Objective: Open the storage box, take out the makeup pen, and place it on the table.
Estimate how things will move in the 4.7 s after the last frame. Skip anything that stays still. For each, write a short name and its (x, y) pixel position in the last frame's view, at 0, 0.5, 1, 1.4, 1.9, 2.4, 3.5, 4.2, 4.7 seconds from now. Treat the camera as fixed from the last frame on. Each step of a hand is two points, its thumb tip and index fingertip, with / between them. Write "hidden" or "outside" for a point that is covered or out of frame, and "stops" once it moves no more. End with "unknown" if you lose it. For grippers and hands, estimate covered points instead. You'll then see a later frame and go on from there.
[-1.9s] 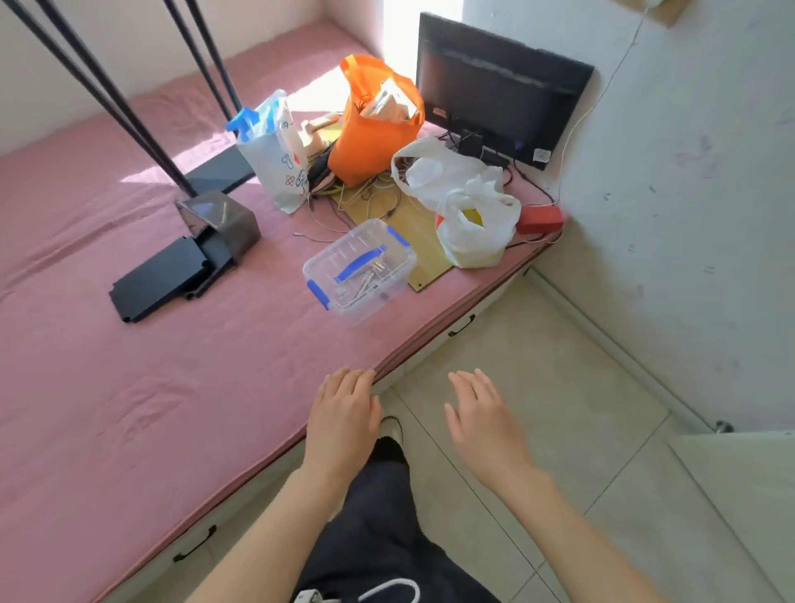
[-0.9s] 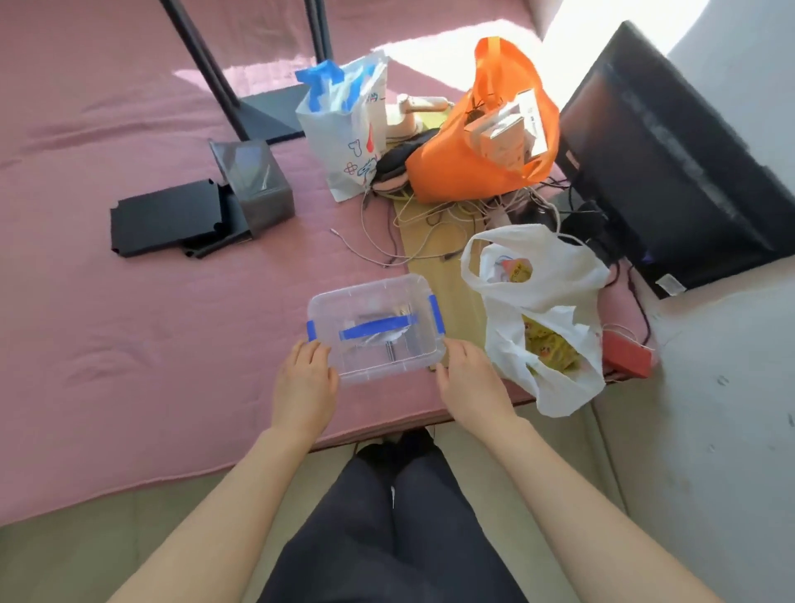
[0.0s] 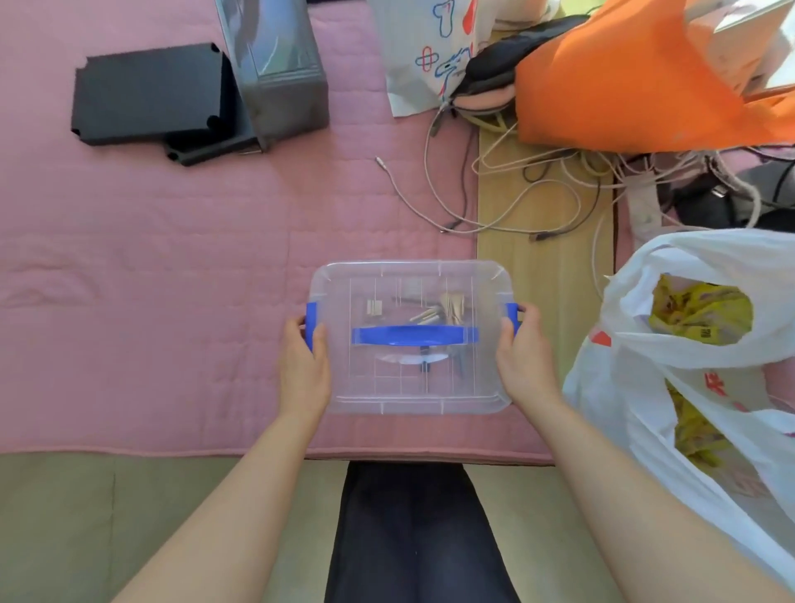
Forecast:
clear plastic lid with blue handle: (411, 336) (411, 336) (411, 336) (410, 336) (410, 330) (413, 193) (399, 216) stops
left hand: (318, 325)/(317, 321) (301, 331)/(309, 330) (291, 338)/(286, 316) (385, 353)/(385, 325) (381, 340)/(387, 320) (380, 207)/(383, 186) (369, 218)/(380, 193) (374, 279)/(382, 259) (381, 342)/(387, 328)
right hand: (509, 320)/(511, 306) (522, 323)/(512, 312) (528, 330)/(535, 309) (434, 357)/(438, 325) (433, 348)/(435, 320) (435, 206)/(437, 181) (417, 214)/(418, 189) (438, 291)/(442, 263) (446, 355)/(450, 336)

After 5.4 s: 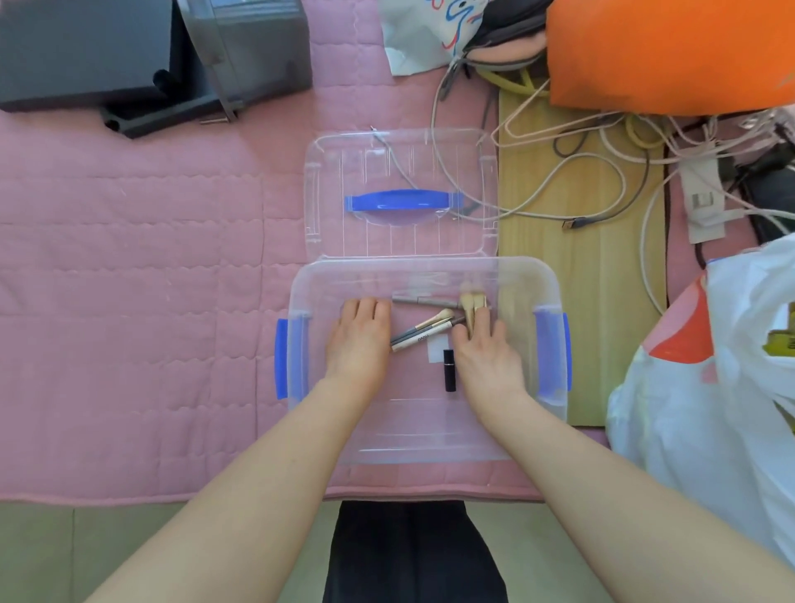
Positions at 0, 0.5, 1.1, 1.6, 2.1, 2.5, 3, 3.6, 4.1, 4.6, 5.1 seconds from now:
gray makeup pen: (426, 300) (426, 300) (426, 300) (426, 300) (426, 300) (426, 300) (426, 300) (426, 330) (427, 345) outside hidden
white makeup pen: (422, 336) (422, 336) (422, 336) (422, 336) (424, 312) (421, 306) (436, 306) (427, 307) (432, 312) (511, 359) hidden
black lipstick tube: (450, 370) (450, 370) (450, 370) hidden hidden hidden (384, 343) hidden hidden (345, 422) outside
bunch of thick gray-handled makeup brushes: (473, 313) (474, 308) (442, 378) stops
left hand: (362, 338)/(379, 301) (361, 342)/(371, 314) (392, 331)/(406, 306) (378, 370)/(387, 373) (368, 355)/(383, 345) (367, 359)/(377, 345) (386, 350)/(374, 342) (386, 314)/(388, 313) (396, 321)/(393, 316) (348, 433)/(338, 441) outside
right hand: (480, 350)/(469, 333) (460, 355)/(467, 328) (435, 357)/(424, 340) (455, 341)/(448, 327) (466, 335)/(450, 306) (467, 337)/(455, 317) (476, 323)/(463, 308) (469, 322)/(452, 307) (463, 319)/(457, 320) (501, 385)/(495, 370) outside

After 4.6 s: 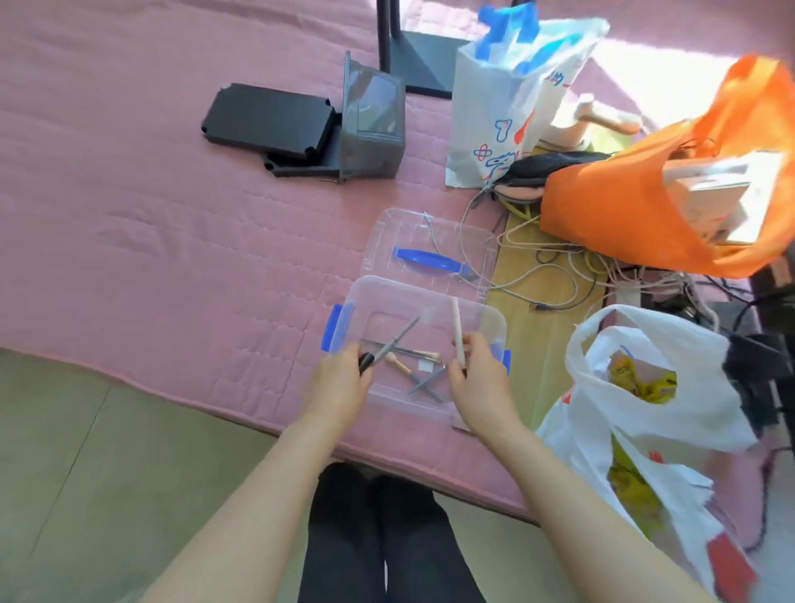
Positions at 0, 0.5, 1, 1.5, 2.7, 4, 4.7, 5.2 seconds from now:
gray makeup pen: (393, 342) (41, 543) outside hidden outside outside outside outside
white makeup pen: (458, 336) (284, 441) outside outside outside outside outside outside
black lipstick tube: (365, 362) (225, 471) outside outside outside outside outside hidden
left hand: (367, 364)/(360, 368) (228, 466)/(235, 464) outside outside outside outside outside outside
right hand: (453, 357)/(452, 349) (307, 443)/(294, 441) outside outside outside outside outside outside

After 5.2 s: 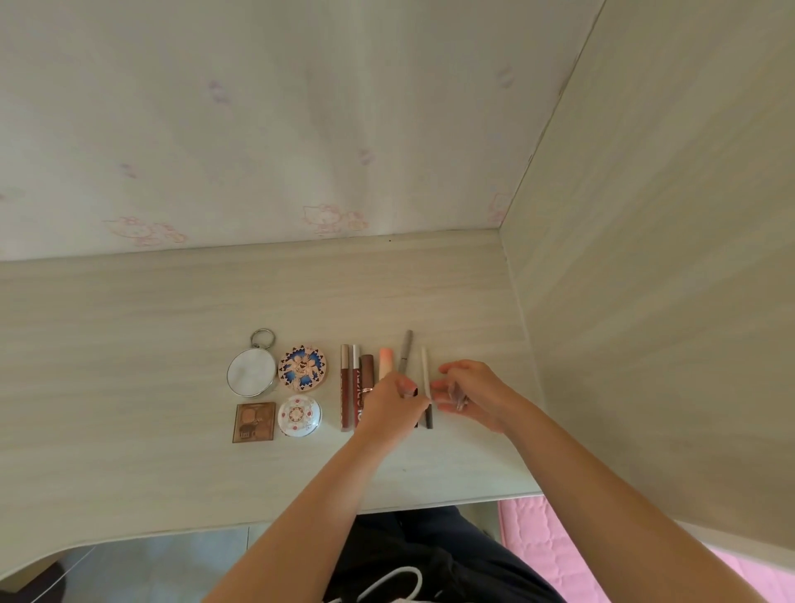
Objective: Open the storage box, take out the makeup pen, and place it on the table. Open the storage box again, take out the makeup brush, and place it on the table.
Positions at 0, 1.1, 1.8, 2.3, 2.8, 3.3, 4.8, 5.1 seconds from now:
small clear case of orange eyeshadow: hidden (461, 413) (442, 415) (432, 402) (427, 399) (427, 399) hidden hidden
small clear case of pink eyeshadow: (457, 395) (474, 359) (445, 372) (428, 364) (429, 365) (429, 365) hidden hidden
left hand: (419, 397)/(418, 386) (455, 411)/(459, 403) (432, 434)/(440, 421) (422, 422)/(429, 404) (400, 441)/(411, 407) (401, 500)/(428, 471) outside unknown
right hand: (448, 385)/(439, 371) (467, 357)/(462, 353) (451, 366)/(453, 360) (434, 359)/(446, 350) (462, 414)/(463, 389) (451, 543)/(478, 502) unknown

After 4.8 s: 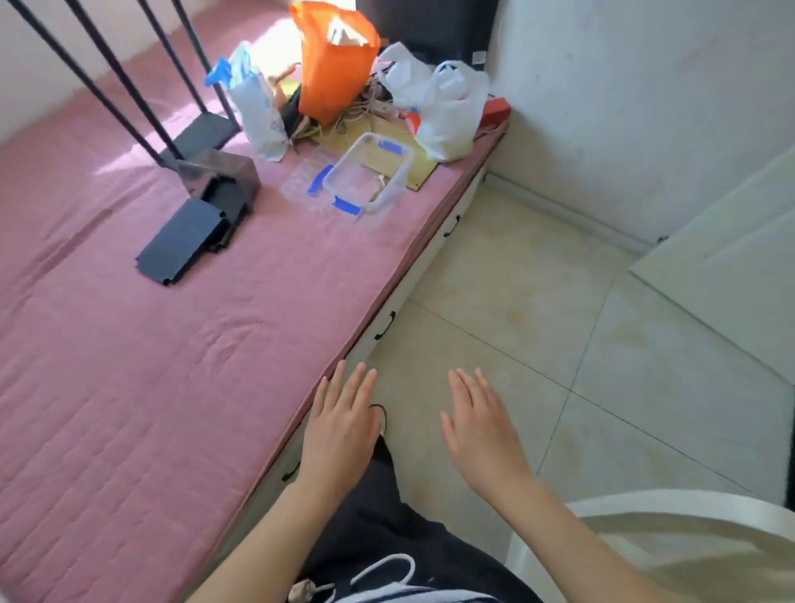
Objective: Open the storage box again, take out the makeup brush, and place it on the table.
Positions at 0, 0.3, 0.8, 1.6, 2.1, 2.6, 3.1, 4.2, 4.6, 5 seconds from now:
left hand: (371, 419)/(368, 378) (424, 336)/(427, 300) (475, 218)/(481, 190) (510, 174)/(497, 153) (450, 146)/(433, 131) (398, 135)/(382, 125) (375, 162)/(362, 163) (362, 203)/(363, 203) (364, 200)/(361, 199) (356, 211)/(354, 207)
right hand: (442, 407)/(455, 364) (498, 341)/(517, 309) (541, 235)/(560, 215) (565, 157)/(561, 138) (492, 118)/(482, 103) (428, 105)/(417, 95) (394, 132)/(386, 133) (380, 188)/(385, 186) (382, 180)/(378, 178) (382, 180)/(379, 183)

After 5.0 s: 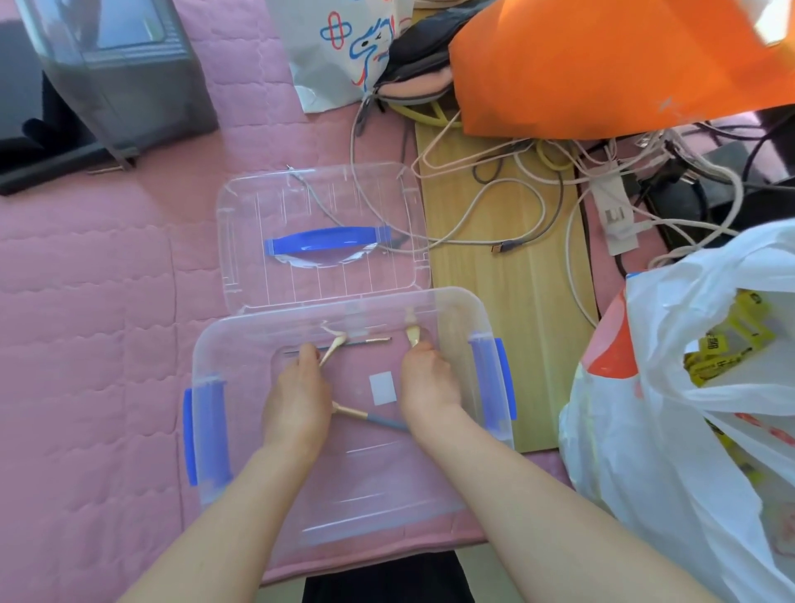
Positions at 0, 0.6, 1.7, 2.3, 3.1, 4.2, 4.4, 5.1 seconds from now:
pair of slim makeup brushes: (327, 354) (346, 355) (327, 382) (314, 370) (232, 437) hidden hidden hidden
bunch of thick gray-handled makeup brushes: (415, 347) (376, 405) (366, 410) (347, 443) (373, 456) hidden hidden hidden
left hand: (306, 379)/(315, 363) (315, 366)/(321, 365) (324, 396)/(309, 401) (298, 389)/(301, 393) (232, 476)/(252, 472) unknown
right hand: (429, 362)/(428, 350) (385, 409)/(386, 388) (385, 390)/(379, 379) (371, 434)/(365, 430) (383, 472)/(380, 492) unknown

